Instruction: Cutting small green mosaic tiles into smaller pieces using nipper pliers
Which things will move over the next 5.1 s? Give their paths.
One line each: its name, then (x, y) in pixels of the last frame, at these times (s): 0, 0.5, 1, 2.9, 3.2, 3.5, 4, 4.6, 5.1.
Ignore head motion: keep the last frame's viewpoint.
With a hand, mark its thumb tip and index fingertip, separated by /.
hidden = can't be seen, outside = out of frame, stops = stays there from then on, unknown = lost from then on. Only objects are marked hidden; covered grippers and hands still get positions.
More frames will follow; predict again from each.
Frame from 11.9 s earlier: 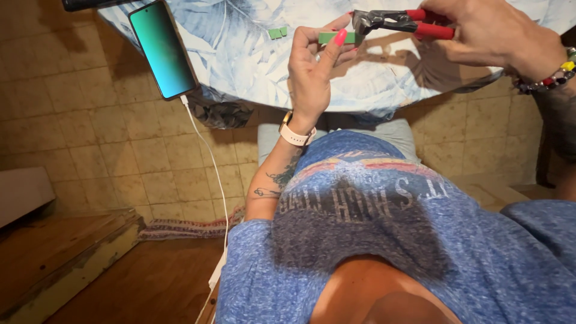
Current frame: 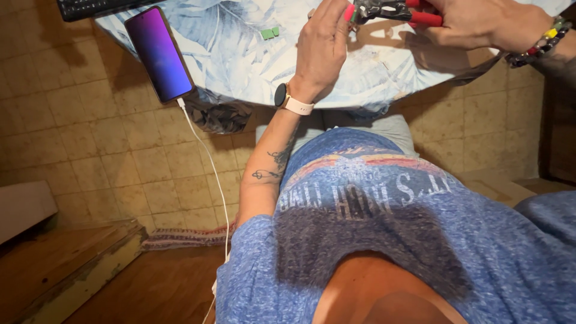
red-handled nipper pliers: hidden hidden (439, 25) (518, 92) (485, 60) (424, 51) (398, 51) (406, 52) (396, 66)
green mosaic tile: (354, 15) hidden hidden hidden hidden hidden hidden hidden (360, 68)
left hand: (347, 11)/(354, 2) (343, 10)/outside (314, 44)/(315, 47) unknown

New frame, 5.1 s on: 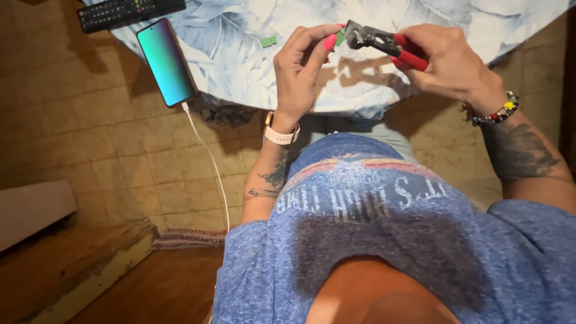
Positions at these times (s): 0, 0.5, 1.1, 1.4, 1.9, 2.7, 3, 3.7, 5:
red-handled nipper pliers: (385, 44) (387, 48) (397, 42) (396, 43) (392, 44) (398, 44) (399, 42) (398, 45) (395, 49)
green mosaic tile: (340, 38) (347, 39) (348, 39) (349, 39) (346, 40) (351, 40) (351, 38) (353, 38) (348, 44)
left hand: (329, 39)/(337, 26) (337, 40)/(345, 27) (346, 39)/(338, 49) (341, 36)/(341, 52) (340, 37)/(340, 50) (344, 38)/(345, 50) (344, 35)/(343, 49) (346, 36)/(347, 48) (341, 42)/(343, 51)
right hand: (405, 61)/(404, 51) (406, 68)/(397, 46) (417, 60)/(416, 45) (422, 62)/(408, 36) (419, 62)/(406, 37) (423, 64)/(412, 35) (423, 58)/(416, 34) (425, 59)/(418, 42) (421, 64)/(408, 37)

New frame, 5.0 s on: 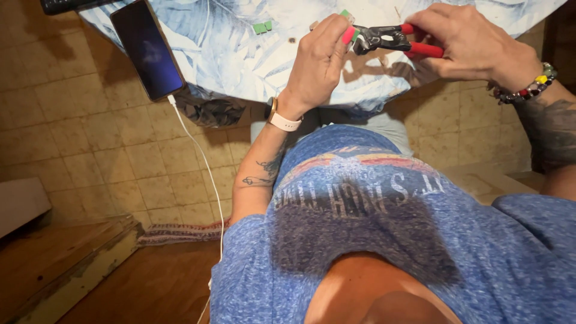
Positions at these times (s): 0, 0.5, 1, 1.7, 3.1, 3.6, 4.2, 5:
right hand: (423, 56)/(410, 27) (426, 58)/(412, 30) (428, 61)/(409, 29) (428, 59)/(412, 35) (428, 55)/(416, 42) (426, 62)/(408, 35) (422, 59)/(411, 41) (423, 61)/(408, 35)

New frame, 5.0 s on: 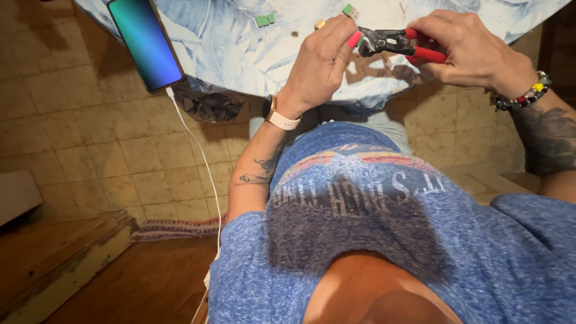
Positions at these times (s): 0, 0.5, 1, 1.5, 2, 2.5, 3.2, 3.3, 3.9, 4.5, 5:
red-handled nipper pliers: (399, 44) (463, 2) (408, 11) (412, 2) (409, 7) (390, 33) (384, 40) (384, 40) (393, 39) stops
green mosaic tile: (359, 40) (356, 31) (352, 22) (357, 20) (350, 21) (341, 22) (347, 23) (346, 23) (348, 23) (351, 22) (356, 25)
left hand: (355, 39)/(358, 41) (352, 34)/(355, 48) (344, 29)/(360, 15) (343, 26)/(346, 51) (355, 36)/(361, 60) (333, 16)/(332, 38) (336, 20)/(335, 30) (336, 20)/(334, 31) (346, 26)/(345, 31) (345, 20)/(344, 33) (351, 22)/(352, 36)
right hand: (426, 59)/(412, 32) outside (352, 30)/(375, 10) (359, 24)/(374, 9) (367, 35)/(372, 15) (403, 57)/(401, 38) (406, 65)/(394, 35) (404, 64)/(393, 36) (414, 61)/(408, 38) (415, 65)/(407, 38) (417, 64)/(411, 45)

